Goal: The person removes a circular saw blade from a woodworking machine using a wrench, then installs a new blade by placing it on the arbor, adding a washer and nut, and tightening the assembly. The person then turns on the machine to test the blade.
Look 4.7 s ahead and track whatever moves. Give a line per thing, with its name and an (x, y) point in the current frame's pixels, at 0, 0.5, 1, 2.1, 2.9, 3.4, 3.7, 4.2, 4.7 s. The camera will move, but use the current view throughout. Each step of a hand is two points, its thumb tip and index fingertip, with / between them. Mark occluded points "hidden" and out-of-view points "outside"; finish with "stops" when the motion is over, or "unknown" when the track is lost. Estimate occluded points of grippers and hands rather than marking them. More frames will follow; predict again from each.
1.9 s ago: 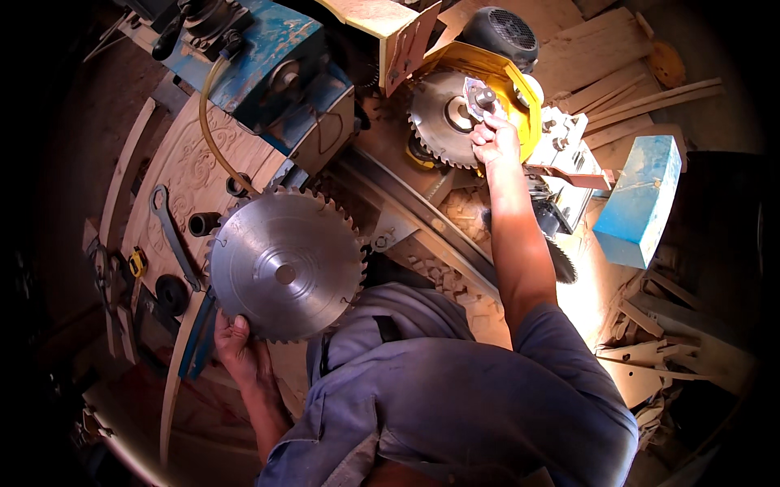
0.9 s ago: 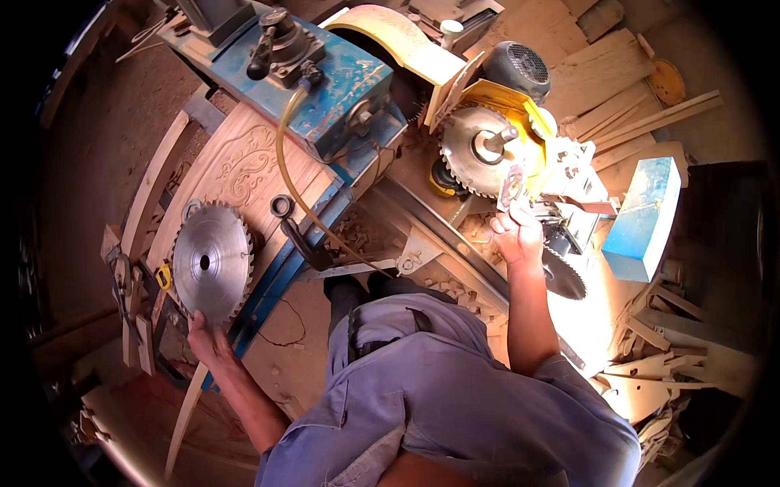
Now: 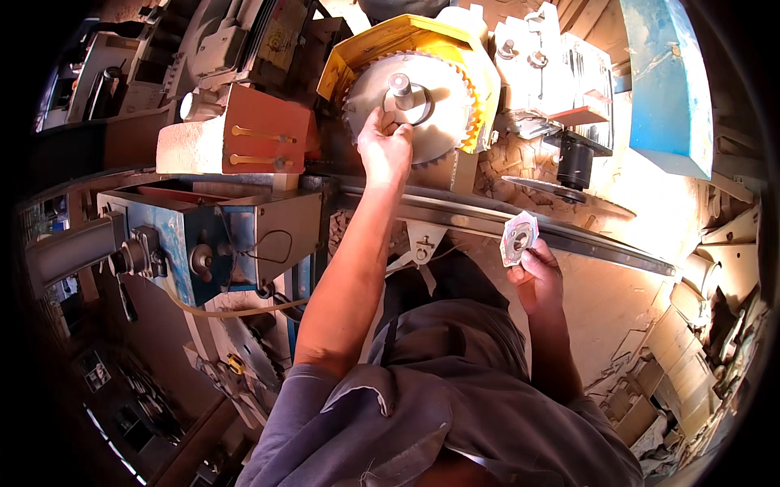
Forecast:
metal washer with pink-edged paper shims: (519, 239) (518, 233) (505, 226) (492, 228) (408, 251) (402, 274) (375, 275) (390, 280) (423, 281)
thin grey-beige spacer ring: (407, 105) (405, 105) (405, 105) (412, 94) (112, 335) (156, 291) (224, 291) stops
left hand: (407, 126)/(384, 109) (399, 120)/(368, 98) (393, 113)/(366, 106) (386, 100)/(375, 84) (115, 333)/(113, 327) (154, 288)/(153, 280) (216, 285)/(213, 282) (110, 223)/(99, 220) (103, 216)/(83, 225)
right hand: (525, 254)/(520, 236) (525, 247)/(522, 234) (516, 240)/(510, 227) (503, 244)/(497, 225) (418, 270)/(404, 228) (404, 293)/(402, 250) (379, 296)/(375, 257) (396, 299)/(389, 258) (428, 303)/(424, 260)

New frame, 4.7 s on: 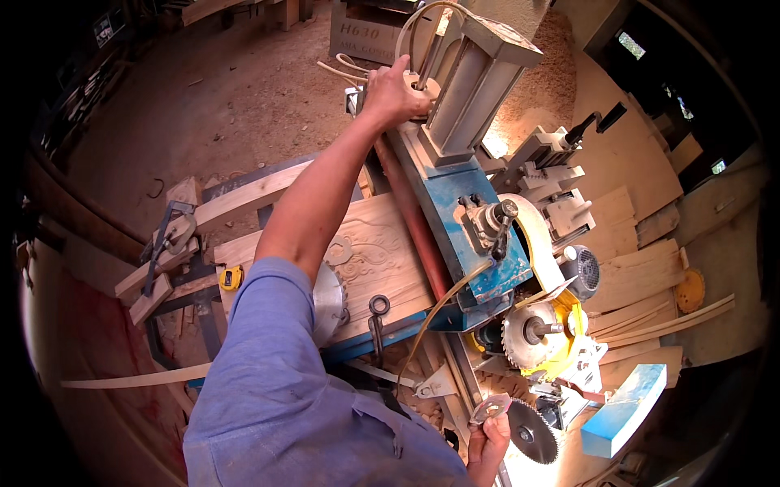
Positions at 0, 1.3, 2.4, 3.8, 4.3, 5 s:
metal washer with pink-edged paper shims: (491, 408) (490, 396) (485, 400) (473, 376) (517, 382) (530, 388)
thick tan wooden spacer ring: (422, 88) (368, 102) (367, 235) stops
teal printed cardboard shim ring: hidden hidden (415, 106) (426, 26) (471, 116) (516, 369)
left hand: (424, 98)/(403, 56) (364, 109)/(328, 78) (399, 110)/(400, 110) (403, 24)/(398, 9) (438, 128)/(436, 99) (479, 399)/(500, 396)
right hand: (489, 420)/(497, 399) (488, 408)/(495, 390) (484, 410)/(490, 394) (476, 391)/(478, 377) (520, 389)/(520, 376) (537, 405)/(529, 376)

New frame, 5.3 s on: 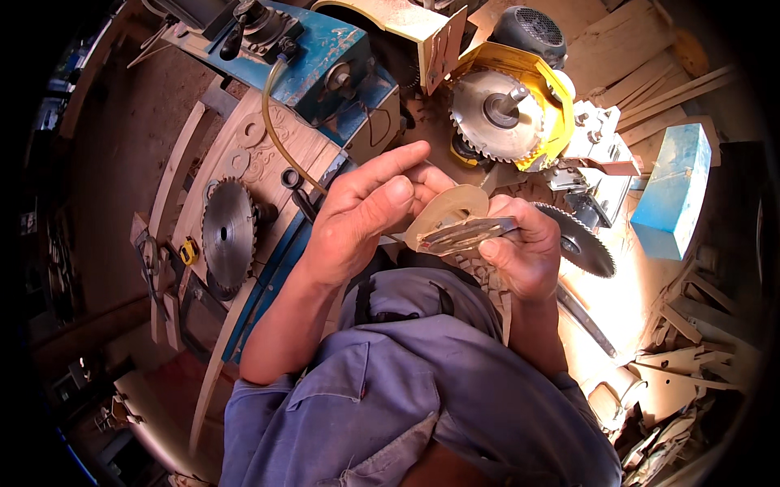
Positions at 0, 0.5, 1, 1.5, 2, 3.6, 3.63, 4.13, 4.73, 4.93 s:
metal washer with pink-edged paper shims: (467, 235) (457, 252) (440, 242) (448, 248) (487, 197) (480, 198) (480, 199) (478, 211) stops
teal printed cardboard shim ring: (447, 211) (452, 227) (447, 212) (445, 209) (479, 163) (469, 182) (468, 184) hidden hidden hidden
left hand: (394, 180)/(425, 149) (446, 218)/(446, 223) (432, 191)/(438, 169) (443, 193)/(445, 176) (459, 167)/(461, 150) (479, 195)/(481, 205) (479, 197)/(480, 208) (478, 214)/(485, 215) (481, 224)/(496, 199) (484, 209)/(489, 210)
right hand: (482, 248)/(489, 235) (483, 252)/(487, 247) (477, 244)/(474, 236) (480, 238)/(483, 226) (504, 212)/(505, 200) (494, 207)/(495, 188) (494, 208)/(495, 190) (497, 209)/(499, 197) (491, 211)/(492, 206) (489, 211)/(490, 205)

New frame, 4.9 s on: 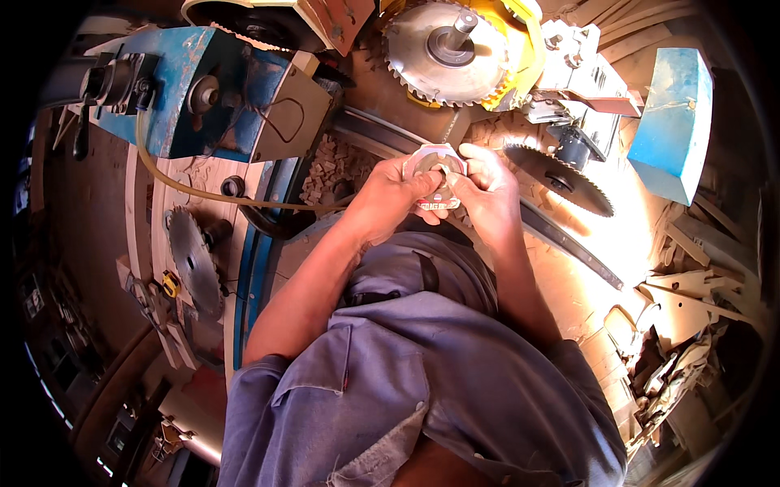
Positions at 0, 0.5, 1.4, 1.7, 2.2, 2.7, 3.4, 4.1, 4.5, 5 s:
metal washer with pink-edged paper shims: (435, 175) (447, 142) (467, 24) (480, 18) (512, 95) (529, 104) (508, 58) (472, 22) stops
left hand: (443, 178)/(451, 174) (418, 161)/(393, 134) (382, 206)/(372, 189) (393, 192)/(384, 172) (459, 117)/(447, 81) (443, 75)/(439, 31) (444, 139)/(448, 109) (427, 184)/(433, 154) (429, 188)/(437, 161) (438, 74)/(444, 37)
right hand: (452, 175)/(452, 166) (463, 150)/(466, 154) (480, 33)/(481, 29) (498, 31)/(492, 23) (524, 108)/(526, 97) (538, 117)/(541, 109) (515, 68)/(515, 59) (482, 35)/(480, 28) (484, 31)/(480, 23) (491, 32)/(483, 23)

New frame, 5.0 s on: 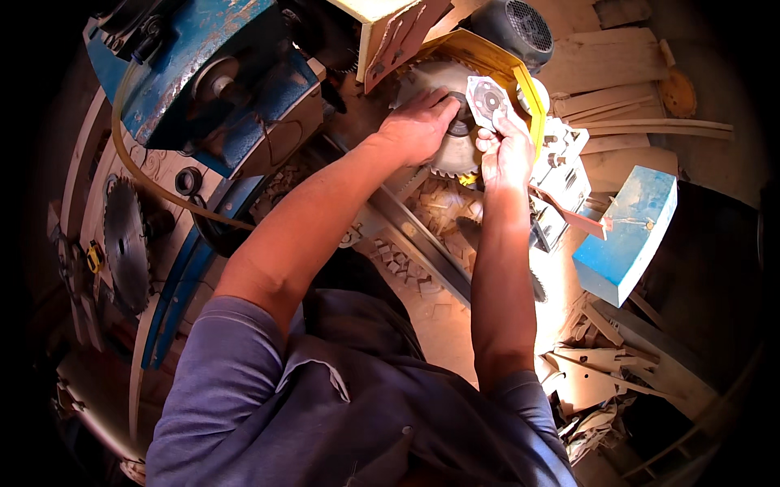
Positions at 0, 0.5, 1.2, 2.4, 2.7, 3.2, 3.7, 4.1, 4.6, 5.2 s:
metal washer with pink-edged paper shims: (489, 101) (498, 91) (435, 224) (430, 229) (425, 235) (429, 243) (436, 245) (426, 234) (416, 235) (423, 241)
left hand: (431, 134)/(452, 101) (426, 137)/(438, 98) (453, 141)/(452, 87) (445, 133)/(444, 81) (452, 116)/(435, 75) (451, 123)/(431, 81) (430, 117)/(440, 90) (433, 101)/(433, 102) (435, 99)/(433, 104) (443, 93)/(434, 96)
right hand: (499, 115)/(495, 103) (508, 111)/(510, 96) (416, 253)/(421, 246) (409, 254)/(415, 245) (404, 257)/(410, 248) (406, 264)/(412, 255) (412, 267)/(417, 256) (405, 261)/(412, 249) (398, 263)/(405, 250) (404, 266)/(410, 255)

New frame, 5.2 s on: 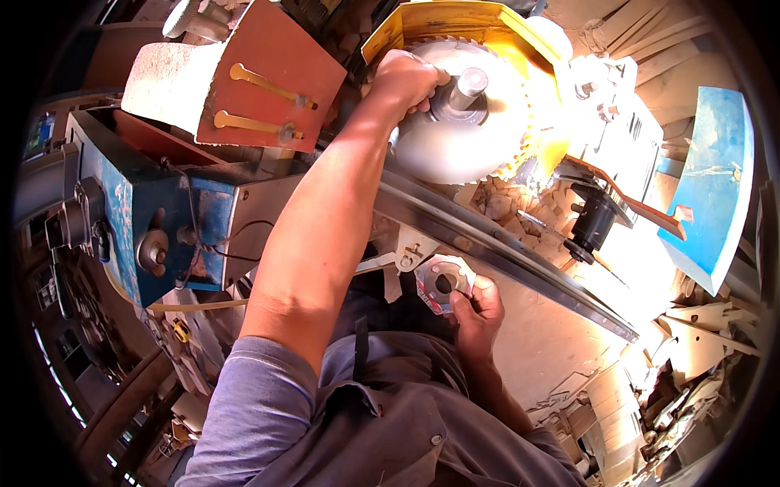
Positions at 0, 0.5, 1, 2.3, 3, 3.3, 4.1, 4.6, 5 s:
large silver circular saw blade: hidden hidden (200, 330) (200, 330) (198, 326) (208, 313) (192, 345) (307, 307) (463, 146)
metal washer with pink-edged paper shims: (445, 284) (454, 284) (484, 234) (450, 103) (452, 106) (452, 106) (452, 106) (452, 106) hidden
left hand: (439, 82)/(430, 91) (466, 155)/(471, 130) (425, 184)/(432, 154) (378, 297)/(382, 276) (226, 362)/(223, 361) (230, 347)/(236, 340) (226, 389)/(217, 372) (291, 412)/(287, 381) (346, 339)/(328, 290)
right hand: (454, 294)/(461, 279) (461, 295)/(468, 280) (489, 242)/(499, 226) (472, 128)/(483, 103) (385, 284)/(377, 275) (323, 301)/(311, 292) (288, 370)/(272, 360) (401, 382)/(378, 339) (502, 241)/(507, 196)

